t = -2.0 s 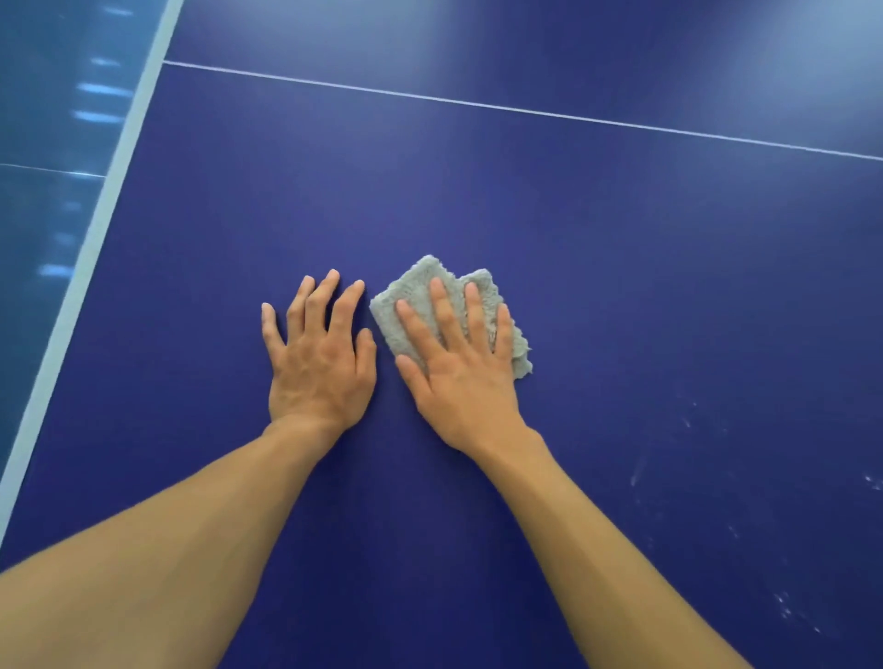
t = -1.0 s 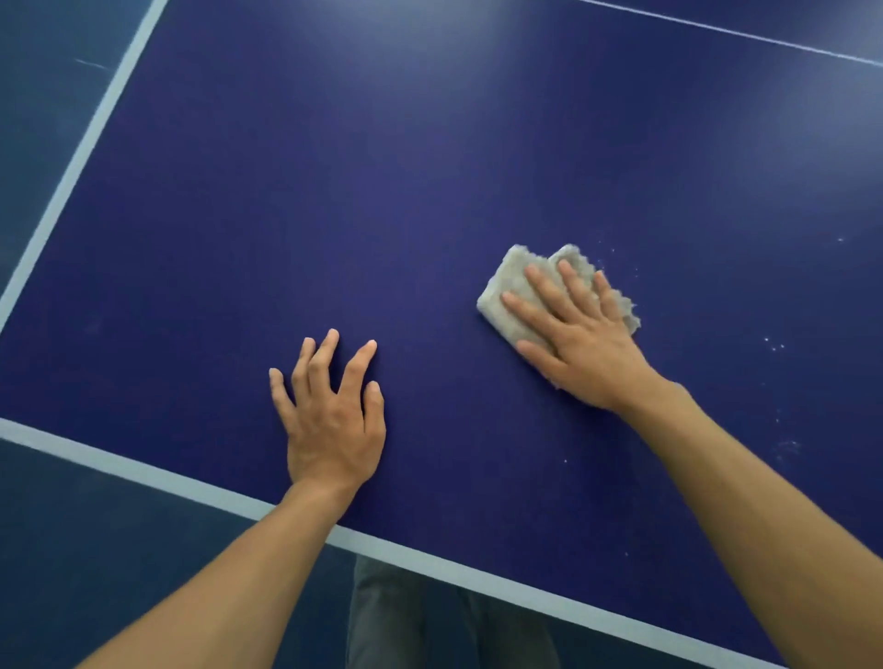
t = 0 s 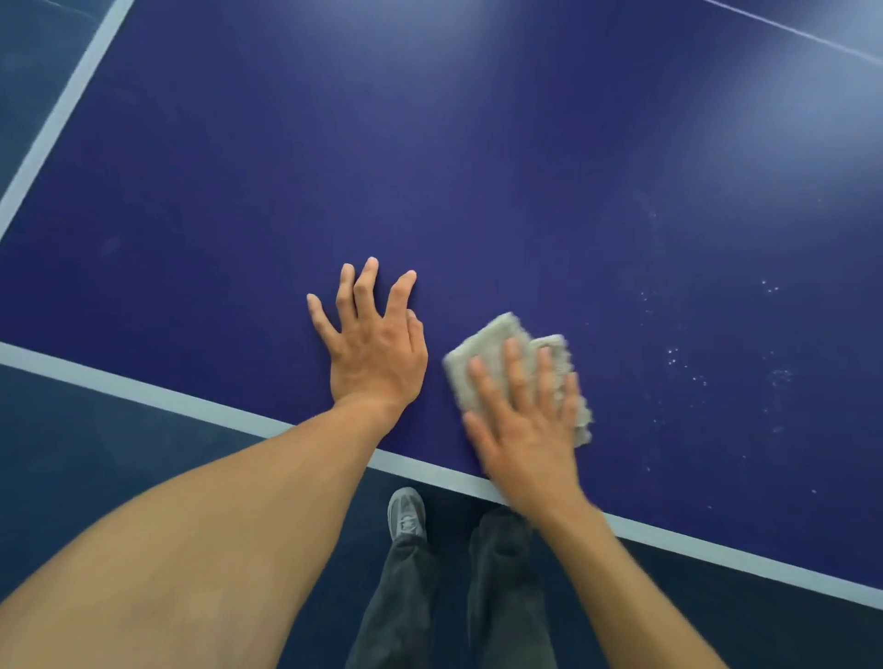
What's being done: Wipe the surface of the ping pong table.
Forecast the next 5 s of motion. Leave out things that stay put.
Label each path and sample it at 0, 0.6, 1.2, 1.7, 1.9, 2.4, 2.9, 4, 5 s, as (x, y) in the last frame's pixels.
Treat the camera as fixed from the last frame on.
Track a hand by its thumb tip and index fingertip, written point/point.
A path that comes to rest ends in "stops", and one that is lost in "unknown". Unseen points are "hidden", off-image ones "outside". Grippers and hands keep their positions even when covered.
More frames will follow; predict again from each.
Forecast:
folded gray cloth: (519, 386) (633, 346) (590, 366) (653, 329) (664, 239) (691, 204) (671, 102) (590, 163) (667, 399)
left hand: (403, 315)/(400, 275) (403, 312)/(401, 276) (401, 313)/(400, 280) (438, 286)/(436, 254) (495, 230)/(492, 193) (515, 194)/(506, 156) (515, 193)/(501, 162) (515, 190)/(500, 163) (515, 190)/(505, 152)
right hand: (472, 411)/(480, 357) (587, 339)/(611, 296) (544, 387)/(547, 336) (617, 360)/(603, 314) (618, 245)/(629, 203) (646, 207)/(659, 168) (631, 118)/(635, 80) (558, 191)/(552, 148) (623, 430)/(619, 377)

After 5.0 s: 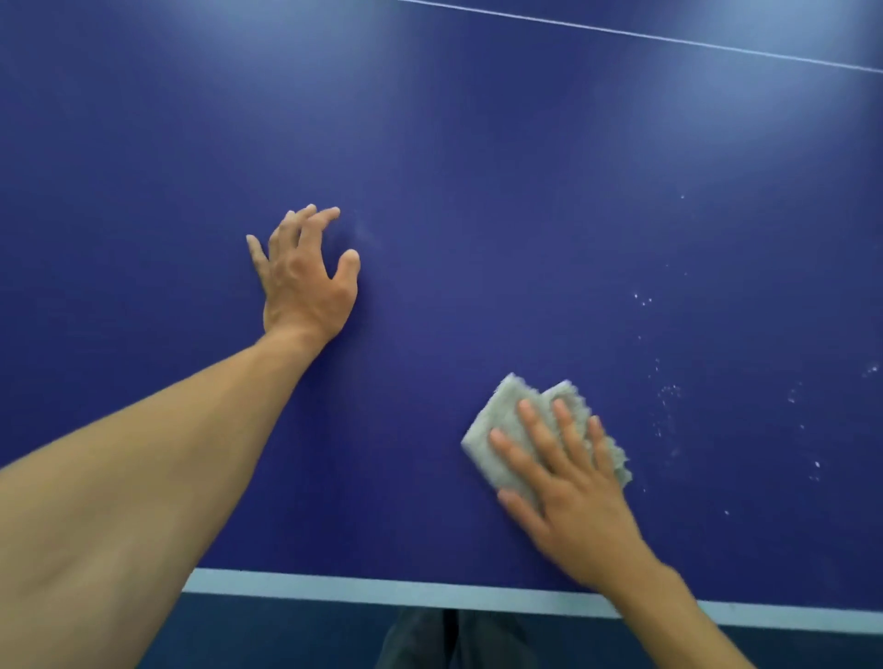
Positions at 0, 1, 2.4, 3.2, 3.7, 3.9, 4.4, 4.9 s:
folded gray cloth: (546, 446) (585, 434) (590, 387) (608, 428) (578, 438) (652, 390) (605, 330) (675, 205)
left hand: (349, 253)/(333, 215) (408, 453)/(400, 413) (477, 371)/(470, 334) (476, 370)/(469, 333) (472, 368)/(469, 330) (471, 369)/(469, 332) (472, 367)/(467, 338) (500, 225)/(496, 194)
right hand: (506, 488)/(496, 430) (535, 452)/(541, 391) (553, 419)/(546, 364) (577, 466)/(565, 407) (543, 464)/(546, 403) (614, 396)/(624, 345) (572, 354)/(561, 304) (632, 202)/(650, 167)

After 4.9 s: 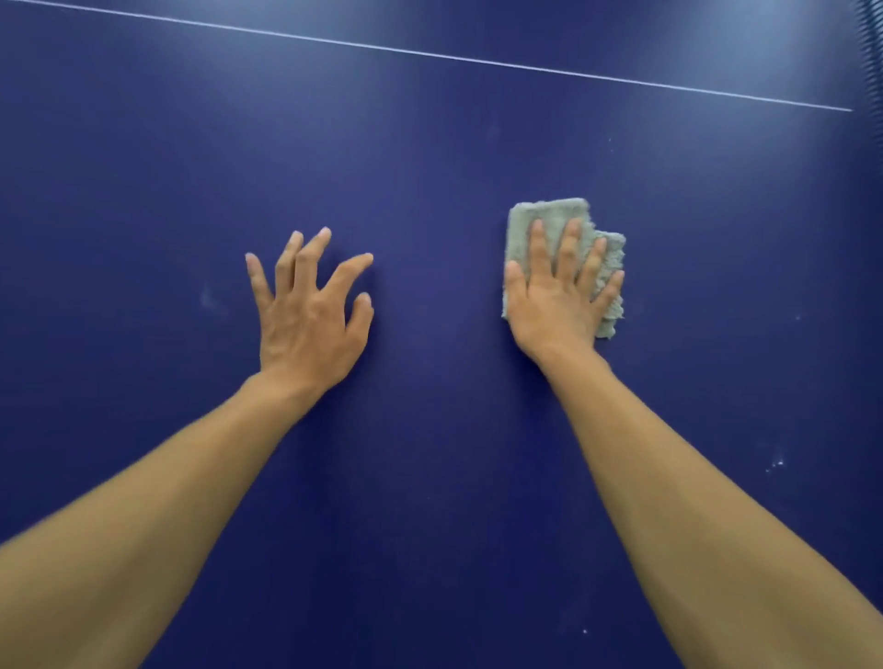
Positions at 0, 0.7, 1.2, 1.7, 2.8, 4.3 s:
folded gray cloth: (561, 269) (560, 127) (605, 118) (420, 165) (476, 518) outside
left hand: (356, 294)/(357, 258) (375, 271)/(367, 238) (375, 273)/(369, 241) (379, 274)/(375, 237) (191, 622)/(169, 571) outside/(444, 611)
right hand: (512, 266)/(538, 224) (519, 120)/(543, 89) (568, 110)/(594, 81) (391, 184)/(378, 146) (424, 531)/(451, 461) outside/(632, 636)

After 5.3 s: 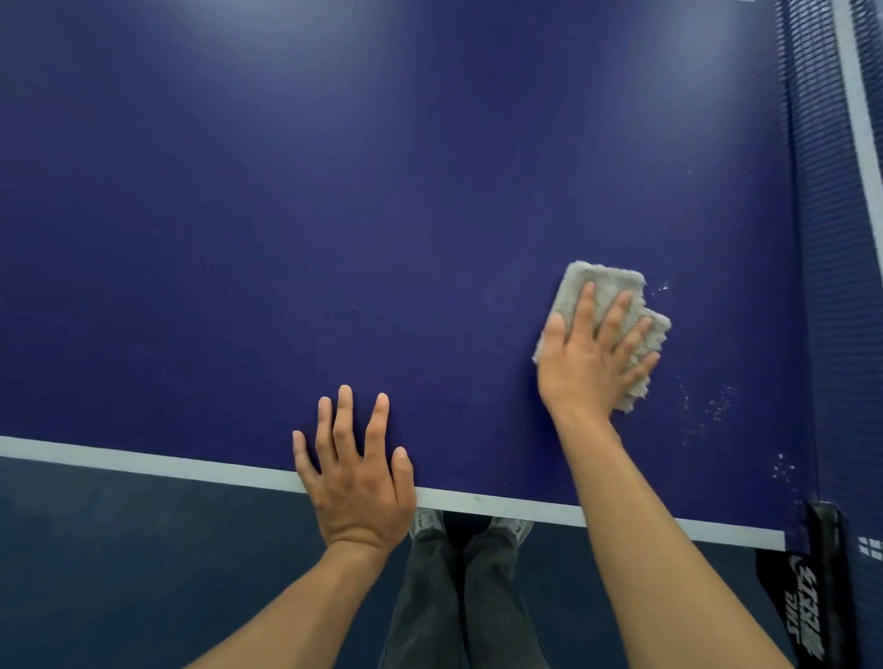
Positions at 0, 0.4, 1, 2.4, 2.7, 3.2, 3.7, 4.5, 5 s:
folded gray cloth: (602, 334) (508, 402) (399, 332) (614, 84) (566, 11) (621, 73) (486, 168) (501, 341) (459, 319)
left hand: (392, 446)/(370, 397) (394, 446)/(371, 396) (378, 433)/(369, 406) (435, 171)/(431, 147) (436, 170)/(432, 140) (435, 170)/(422, 146) (411, 160)/(415, 120) (263, 444)/(256, 407) (268, 441)/(254, 405)
right hand: (557, 318)/(593, 287) (478, 431)/(469, 380) (374, 374)/(356, 336) (581, 100)/(586, 69) (529, 13)/outside (587, 87)/(594, 60) (455, 195)/(441, 170) (454, 345)/(474, 299) (421, 339)/(421, 293)

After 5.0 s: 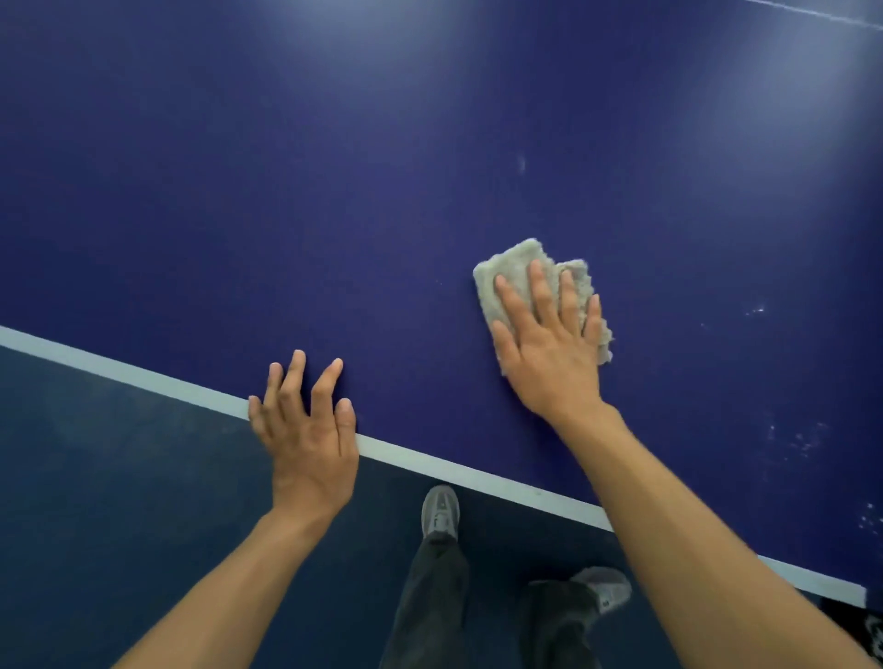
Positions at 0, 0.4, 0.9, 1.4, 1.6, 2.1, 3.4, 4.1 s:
folded gray cloth: (542, 309) (438, 250) (677, 488) (827, 512) (822, 471) (842, 432) (777, 321) (853, 390)
left hand: (338, 400)/(328, 364) (340, 401)/(328, 364) (404, 413)/(383, 378) (613, 383)/(614, 344) (620, 385)/(611, 345) (625, 383)/(611, 345) (615, 372)/(599, 332) (606, 370)/(602, 333)
right hand: (501, 323)/(506, 279) (405, 279)/(398, 238) (631, 508)/(633, 453) (773, 499)/(804, 456) (769, 455)/(804, 418) (793, 413)/(820, 379) (728, 307)/(763, 274) (809, 366)/(848, 342)

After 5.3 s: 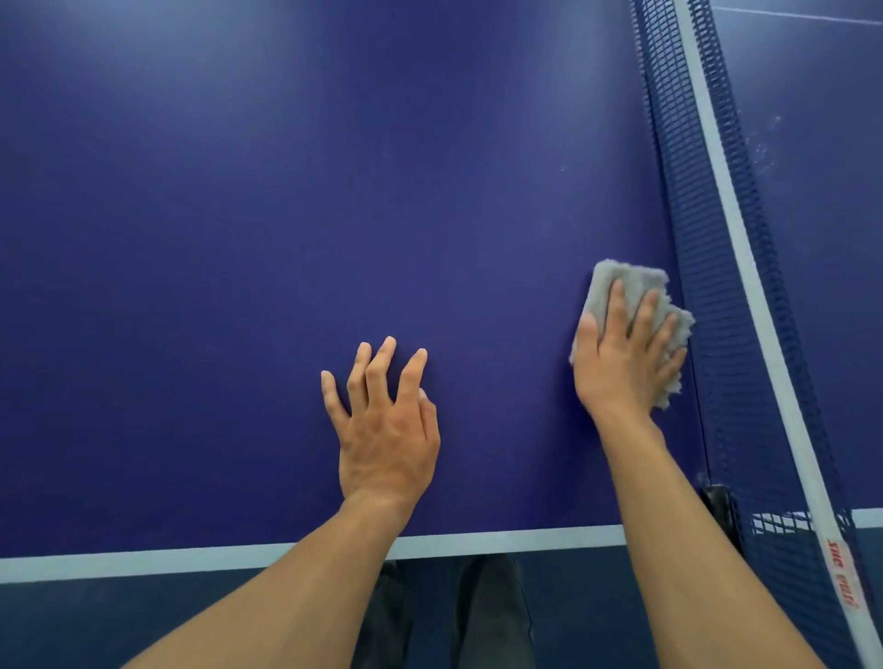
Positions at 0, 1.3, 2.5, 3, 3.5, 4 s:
folded gray cloth: (632, 332) (623, 147) (606, 29) (548, 148) (460, 201) (451, 480)
left hand: (413, 395)/(409, 356) (459, 155)/(454, 126) (455, 161)/(453, 130) (446, 151)/(437, 116) (294, 276)/(301, 232) (302, 503)/(294, 459)
right hand: (591, 318)/(623, 283) (582, 146)/(601, 114) (575, 23)/outside (527, 177)/(507, 152) (423, 219)/(423, 178) (417, 513)/(408, 458)

